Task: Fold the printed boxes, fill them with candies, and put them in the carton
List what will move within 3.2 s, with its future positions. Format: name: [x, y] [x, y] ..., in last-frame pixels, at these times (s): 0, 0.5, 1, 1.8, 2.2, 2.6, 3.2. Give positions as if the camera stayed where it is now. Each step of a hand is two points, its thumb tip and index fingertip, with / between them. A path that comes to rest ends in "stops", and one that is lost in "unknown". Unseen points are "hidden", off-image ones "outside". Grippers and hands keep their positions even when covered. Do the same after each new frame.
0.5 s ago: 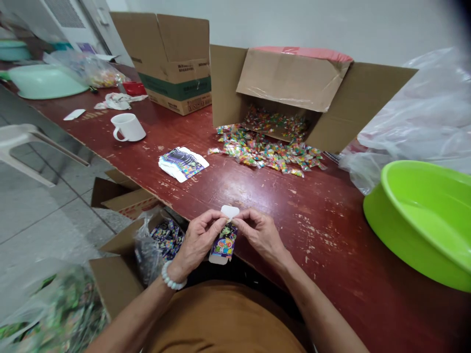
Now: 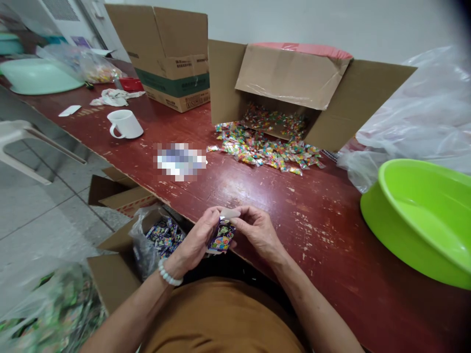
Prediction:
small purple printed box: [223, 233] [222, 237] [219, 232] [205, 208] [221, 219] [228, 235] [220, 229]
small clear candy packet: hidden hidden hidden [254, 173] [237, 204] hidden hidden
left hand: [223, 212]/[227, 210] [219, 205]/[239, 216] [221, 202]/[234, 207] [206, 196]/[198, 193] [220, 222]/[216, 208] [234, 242]/[239, 225] [225, 213]/[233, 212]
right hand: [230, 218]/[231, 215] [225, 217]/[223, 217] [224, 224]/[219, 218] [253, 170]/[254, 168] [237, 205]/[235, 203] [237, 223]/[232, 222] [232, 212]/[234, 201]

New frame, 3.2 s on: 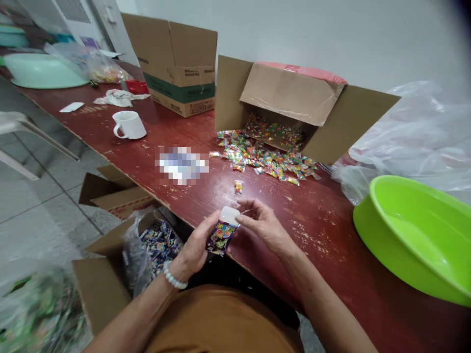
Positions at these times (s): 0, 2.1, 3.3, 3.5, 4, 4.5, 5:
small purple printed box: hidden hidden [220, 216] [215, 234] [217, 227] [226, 226] [220, 243]
right hand: [234, 217]/[236, 207] [230, 242]/[228, 230] [233, 209]/[234, 203] [226, 216]/[224, 212] [225, 222]/[222, 219] [233, 215]/[235, 208] [230, 220]/[230, 220]

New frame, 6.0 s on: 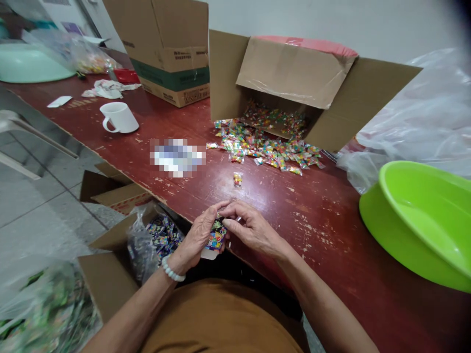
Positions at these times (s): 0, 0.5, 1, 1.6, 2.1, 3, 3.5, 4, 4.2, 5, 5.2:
small purple printed box: [216, 236] [198, 216] [213, 215] [219, 228] [217, 229] [210, 232] [162, 227] hidden hidden hidden hidden
small purple printed box: hidden hidden hidden hidden hidden hidden hidden hidden hidden [183, 160] [190, 168]
small clear candy packet: [238, 179] [238, 178] [232, 202] hidden hidden hidden hidden hidden hidden hidden hidden
left hand: [221, 207]/[230, 203] [208, 206]/[204, 194] [208, 218]/[205, 204] [227, 227]/[232, 215] [222, 209]/[231, 210] [215, 202]/[233, 205] [164, 208]/[176, 210] [137, 194]/[137, 189] [180, 168]/[173, 162] [186, 166]/[181, 161] [195, 173]/[182, 172]
right hand: [225, 216]/[220, 219] [236, 180]/[236, 176] [232, 201]/[237, 192] [228, 211]/[223, 214] [221, 215]/[222, 209] [218, 217]/[216, 220] [220, 229]/[219, 214] [221, 230]/[218, 224] [221, 227]/[216, 225] [223, 226]/[216, 226] [225, 215]/[226, 206]

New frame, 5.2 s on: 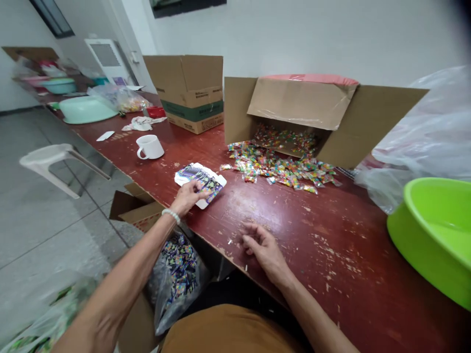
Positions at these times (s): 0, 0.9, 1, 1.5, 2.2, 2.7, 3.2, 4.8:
small purple printed box: [208, 189] [237, 236] [241, 232] [243, 247] [237, 252] [235, 250] [233, 248] [207, 259]
left hand: [213, 194]/[201, 193] [254, 244]/[251, 248] [254, 240]/[252, 237] [247, 235]/[244, 225] [237, 222]/[253, 230] [236, 224]/[251, 229] [237, 223]/[251, 236] [208, 256]/[219, 249]
right hand: [242, 235]/[242, 226] [244, 232]/[239, 227] [248, 226]/[248, 225] [252, 225]/[250, 230] [244, 231]/[244, 234] [242, 234]/[243, 240] [237, 229]/[236, 230] [262, 181]/[261, 182]

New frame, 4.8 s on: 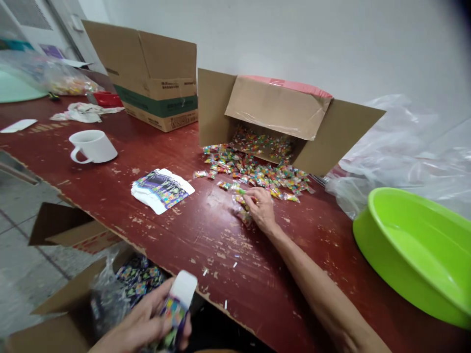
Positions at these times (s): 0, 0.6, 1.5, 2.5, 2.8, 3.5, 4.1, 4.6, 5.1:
small purple printed box: [175, 314] [209, 292] [201, 320] hidden hidden hidden hidden hidden hidden
small purple printed box: hidden hidden hidden hidden hidden hidden [194, 232] [210, 325] [209, 296]
stack of flat printed boxes: [162, 189] [162, 189] [162, 189] [162, 189] [168, 193] [181, 211] [179, 216] stops
left hand: [175, 314]/[193, 290] [218, 290]/[224, 274] [196, 267]/[228, 271] [96, 263]/[93, 248] [169, 201]/[155, 185] [189, 218]/[181, 202] [197, 234]/[187, 238] [208, 344]/[231, 315] [229, 297]/[225, 291]
right hand: [244, 196]/[242, 197] [218, 273]/[218, 277] [205, 294]/[202, 291] [211, 311]/[207, 294] [214, 304]/[208, 300] [224, 289]/[217, 285] [229, 267]/[231, 246] [221, 283]/[217, 256] [223, 278]/[218, 272]

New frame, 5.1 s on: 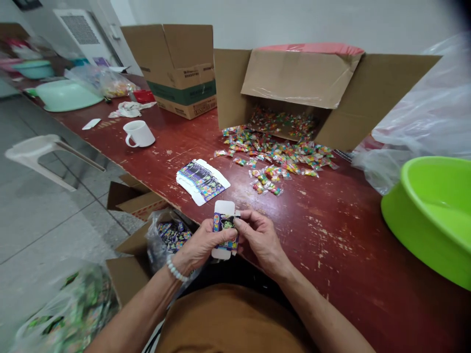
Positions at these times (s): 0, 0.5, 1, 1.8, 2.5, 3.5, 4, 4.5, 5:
small purple printed box: [224, 230] [233, 231] [233, 242] [230, 239] [212, 223] [232, 244] [235, 243] [232, 235] [231, 243]
small clear candy packet: hidden hidden hidden hidden [256, 185] [237, 215] [239, 218] hidden hidden
left hand: [239, 231]/[238, 231] [236, 227]/[231, 211] [236, 224]/[232, 215] [229, 213]/[243, 217] [221, 215]/[216, 203] [237, 246]/[240, 230] [244, 243]/[245, 225] [235, 217]/[245, 216] [230, 211]/[248, 217]
right hand: [235, 218]/[232, 217] [242, 216]/[240, 213] [241, 220]/[241, 221] [234, 221]/[233, 226] [258, 191]/[257, 188] [241, 215]/[239, 209] [243, 217]/[242, 215] [244, 218]/[243, 216] [240, 227]/[234, 230]

